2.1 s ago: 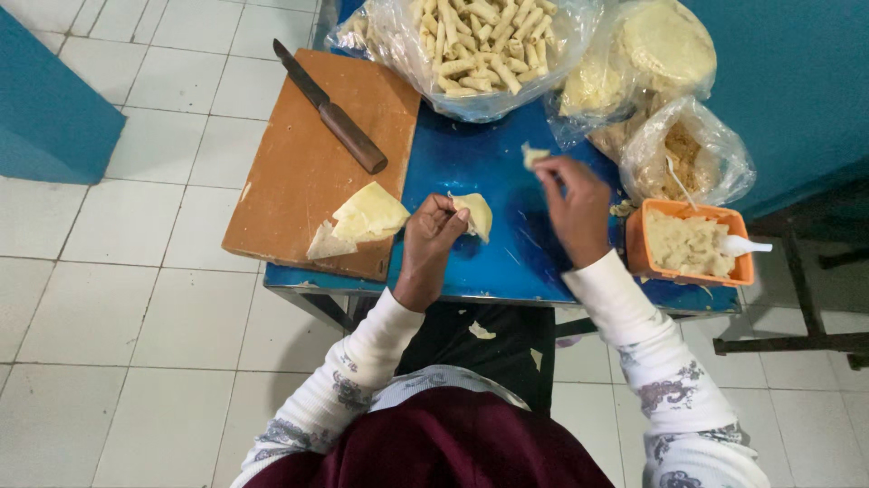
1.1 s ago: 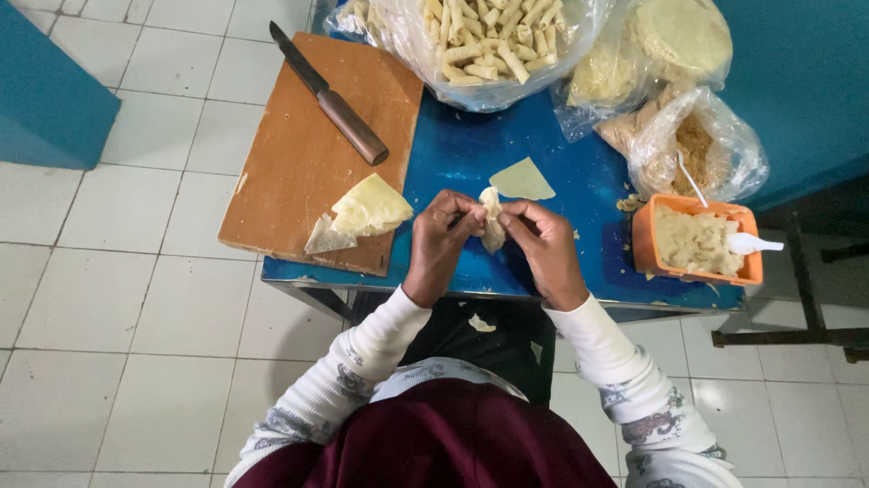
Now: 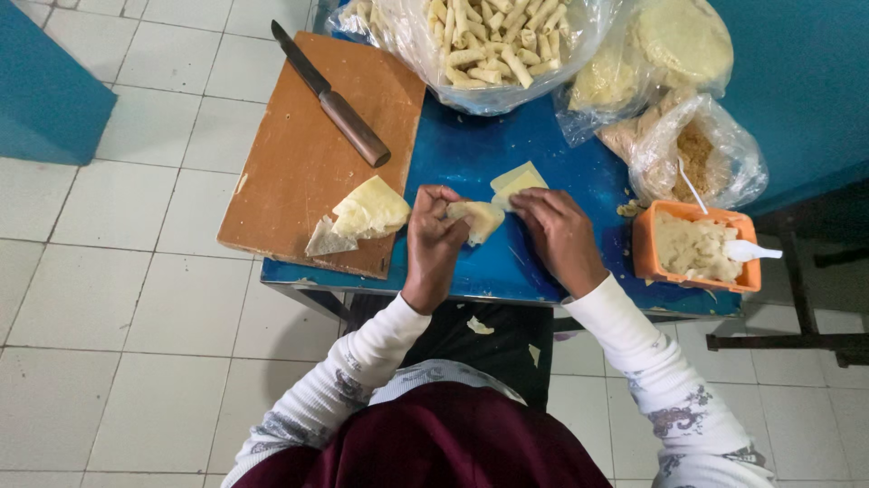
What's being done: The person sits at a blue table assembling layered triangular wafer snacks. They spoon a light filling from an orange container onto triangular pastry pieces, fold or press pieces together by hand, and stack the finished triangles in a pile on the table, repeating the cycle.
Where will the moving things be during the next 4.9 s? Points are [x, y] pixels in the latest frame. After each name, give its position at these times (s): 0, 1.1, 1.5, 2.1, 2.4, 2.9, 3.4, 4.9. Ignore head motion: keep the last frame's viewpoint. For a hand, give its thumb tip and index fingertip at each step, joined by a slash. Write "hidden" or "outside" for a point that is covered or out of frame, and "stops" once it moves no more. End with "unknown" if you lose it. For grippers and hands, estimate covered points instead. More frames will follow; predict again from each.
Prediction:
stack of triangular pastry sheets: [371, 209] [371, 209] [367, 207] [423, 175] [459, 181] [471, 198] [466, 194] [475, 202]
thin triangular pastry sheet: [478, 220] [514, 201] [528, 201] [528, 201] hidden hidden hidden hidden
left hand: [470, 219]/[453, 198] [496, 219]/[487, 198] [344, 208]/[341, 196] [430, 202]/[416, 184] [458, 194]/[455, 192] [462, 196]/[474, 191] [486, 211]/[469, 187] [484, 204]/[476, 201]
right hand: [524, 211]/[514, 195] [529, 188]/[542, 176] [383, 230]/[378, 200] [441, 189]/[441, 187] [470, 203]/[476, 187] [500, 187]/[489, 193] [480, 209]/[485, 198] [495, 205]/[493, 208]

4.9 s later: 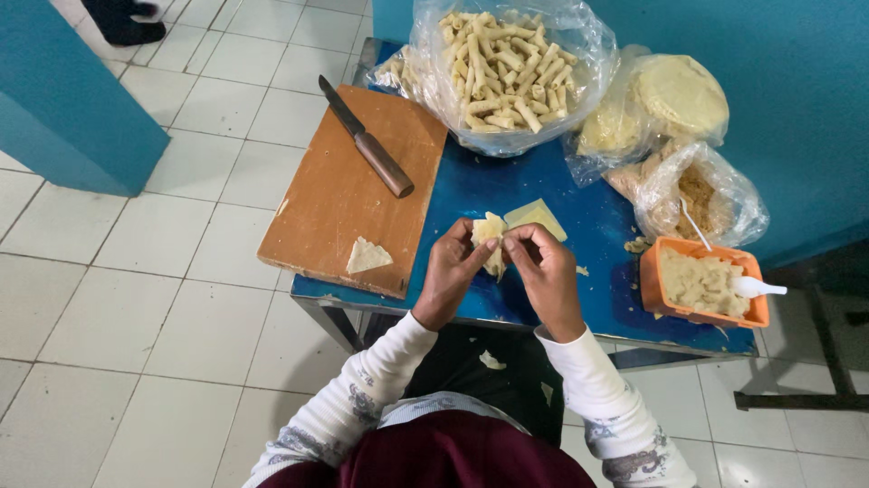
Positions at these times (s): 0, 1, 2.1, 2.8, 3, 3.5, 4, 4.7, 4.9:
stack of triangular pastry sheets: [489, 237] [485, 242] [478, 249] [490, 254] stops
left hand: [498, 239]/[490, 236] [471, 237]/[476, 229] [469, 244]/[469, 245] [480, 243]/[489, 244] [500, 252]/[489, 247] [502, 257]/[491, 250] [498, 254]/[496, 246] [488, 248]/[488, 247] [485, 248]/[484, 249]
right hand: [507, 239]/[506, 242] [567, 229]/[560, 226] [559, 253]/[552, 236] [511, 247]/[508, 249] [510, 250]/[503, 252] [513, 255]/[506, 254] [526, 254]/[512, 257] [534, 248]/[532, 248] [537, 245]/[532, 239]

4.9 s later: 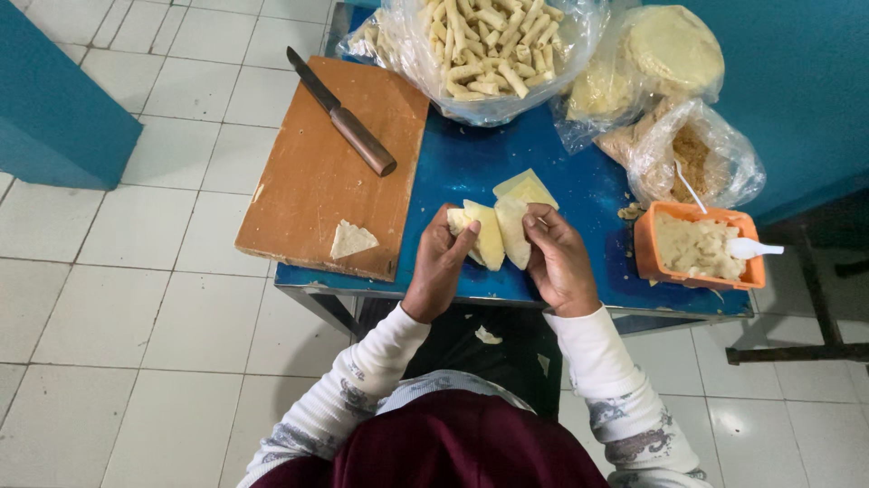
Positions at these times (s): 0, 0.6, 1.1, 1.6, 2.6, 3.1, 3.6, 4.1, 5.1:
thin triangular pastry sheet: [515, 230] [531, 212] [524, 219] [526, 210] hidden hidden hidden hidden hidden
thin triangular pastry sheet: hidden hidden hidden [500, 235] [522, 228] [525, 227] [525, 227] hidden hidden
pale triangular pastry sheet: hidden hidden hidden hidden hidden hidden [563, 222] [617, 236] [617, 236]
left hand: [476, 223]/[475, 223] [466, 221]/[466, 221] [468, 222]/[461, 227] [482, 228]/[482, 224] [462, 223]/[468, 221] [484, 230]/[488, 233] [457, 225]/[467, 225] [482, 233]/[485, 236] [461, 233]/[466, 236]
right hand: [530, 217]/[524, 211] [561, 213]/[558, 207] [530, 247]/[516, 234] [502, 238]/[506, 241] [527, 252]/[520, 238] [511, 235]/[512, 234] [581, 221]/[579, 213] [493, 244]/[507, 232] [528, 265]/[520, 252]

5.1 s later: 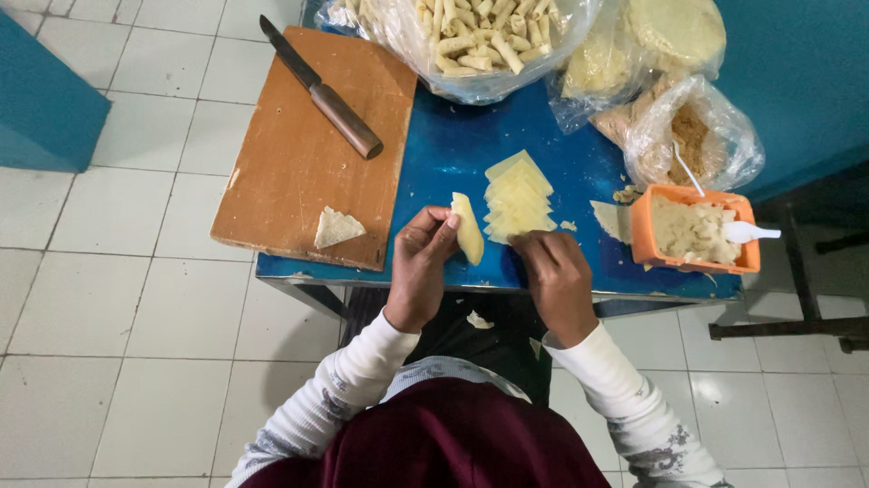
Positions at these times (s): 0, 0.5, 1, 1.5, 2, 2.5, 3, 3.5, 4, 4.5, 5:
stack of triangular pastry sheets: [466, 228] [482, 220] [490, 243] [464, 230] [458, 228] [481, 245] [463, 242] [458, 243] [512, 266] [517, 273] hidden
thin triangular pastry sheet: hidden hidden [502, 252] [560, 213] [517, 238] [516, 244] [515, 250] hidden hidden hidden hidden
thin triangular pastry sheet: hidden hidden hidden hidden hidden hidden [537, 218] [514, 249] hidden hidden hidden
left hand: [452, 218]/[458, 221] [470, 225]/[478, 229] [485, 230]/[481, 230] [455, 218]/[447, 222] [451, 219]/[442, 222] [484, 235]/[474, 235] [461, 234]/[439, 219] [463, 238]/[446, 214] [497, 256]/[485, 221] [508, 292]/[513, 261] [501, 298]/[508, 262]
right hand: [521, 250]/[513, 237] [491, 233]/[497, 226] [510, 236]/[499, 236] [578, 209]/[571, 206] [528, 267]/[515, 248] [496, 256]/[503, 244] [553, 238]/[548, 226] [520, 272]/[515, 254] [527, 259]/[538, 252] [529, 259]/[540, 245] [674, 284]/[691, 267]

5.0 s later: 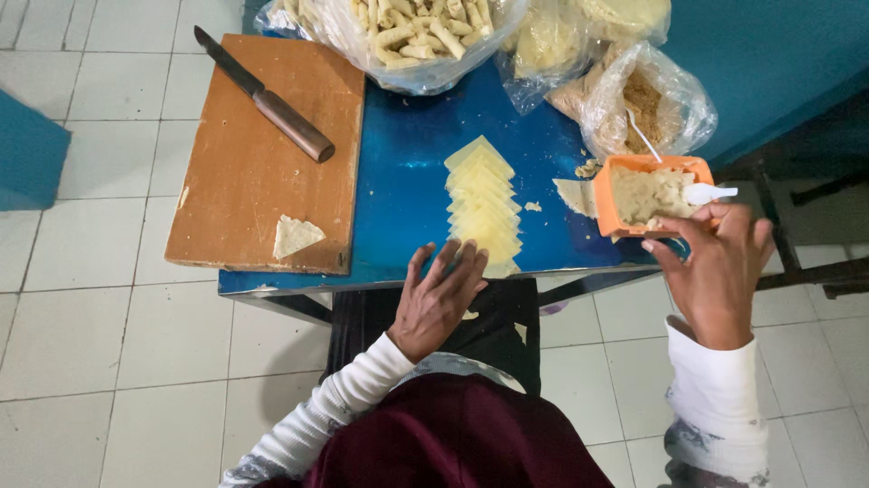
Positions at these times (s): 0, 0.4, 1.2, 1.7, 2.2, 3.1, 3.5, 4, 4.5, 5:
left hand: [481, 285]/[484, 248] [481, 286]/[484, 249] [483, 285]/[481, 251] [477, 282]/[475, 247] [488, 282]/[471, 264] [477, 252]/[467, 207] [478, 241]/[471, 212] [483, 241]/[471, 215] [485, 237]/[473, 210] [490, 234]/[473, 204]
right hand: [650, 251]/[665, 232] [627, 246]/[643, 224] [572, 244]/[564, 217] [539, 246]/[509, 218] [521, 249]/[481, 221] [533, 223]/[493, 191] [537, 223]/[483, 198] [546, 196]/[507, 168] [547, 184]/[494, 162] [532, 168]/[477, 147]

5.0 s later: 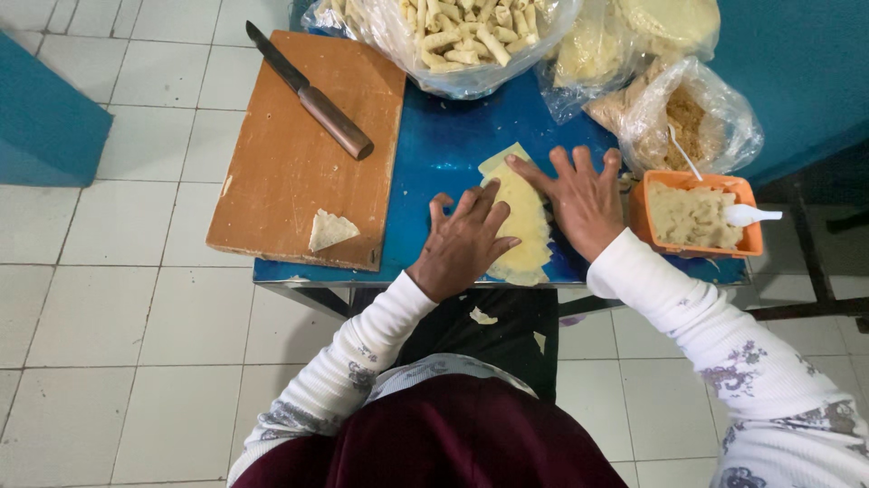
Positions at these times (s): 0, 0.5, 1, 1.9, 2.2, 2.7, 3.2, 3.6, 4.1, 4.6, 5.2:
left hand: [516, 241]/[501, 210] [516, 242]/[503, 211] [516, 243]/[503, 212] [503, 239]/[494, 216] [495, 251]/[495, 215] [496, 274]/[489, 230] [493, 284]/[492, 248] stops
right hand: [562, 178]/[508, 154] [552, 179]/[498, 153] [555, 175]/[511, 148] [570, 179]/[538, 151] [553, 208]/[514, 180] [545, 230]/[503, 200] [537, 261]/[499, 223] [599, 248]/[561, 204] [695, 290]/[702, 239] [689, 310]/[708, 246] [714, 178]/[720, 164]

